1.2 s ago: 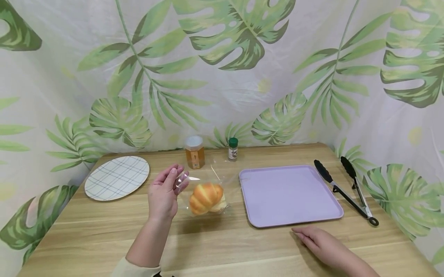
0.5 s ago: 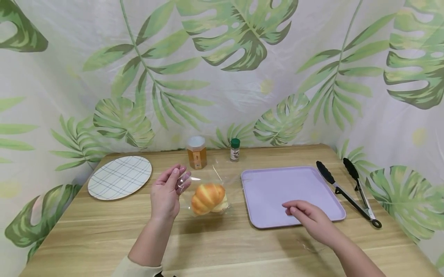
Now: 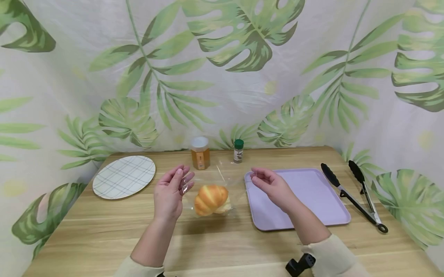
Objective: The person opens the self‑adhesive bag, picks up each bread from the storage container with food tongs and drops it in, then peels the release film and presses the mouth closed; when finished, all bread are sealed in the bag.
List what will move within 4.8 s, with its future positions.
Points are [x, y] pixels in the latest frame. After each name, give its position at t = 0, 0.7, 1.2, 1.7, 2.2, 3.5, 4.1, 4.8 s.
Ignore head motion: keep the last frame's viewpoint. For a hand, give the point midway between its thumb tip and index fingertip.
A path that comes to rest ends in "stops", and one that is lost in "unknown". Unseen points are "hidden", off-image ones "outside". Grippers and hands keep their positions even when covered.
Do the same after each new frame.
clear plastic bag of bread: [212, 195] [214, 191] [217, 189] [217, 190] [218, 190] [220, 190] stops
left hand: [176, 166] [174, 164] [178, 165] [177, 165] [178, 166] [183, 171] [183, 171] [190, 169]
right hand: [245, 175] [239, 167] [240, 161] [240, 160] [243, 162] [247, 167] [247, 169] [244, 163]

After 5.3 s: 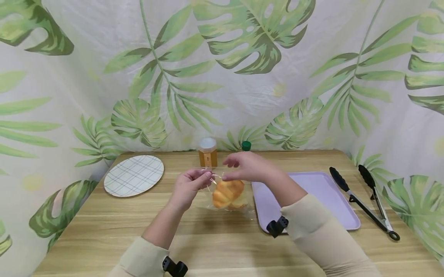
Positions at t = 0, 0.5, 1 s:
left hand: [204, 173] [198, 172] [195, 173]
right hand: [217, 172] [241, 176] [244, 171]

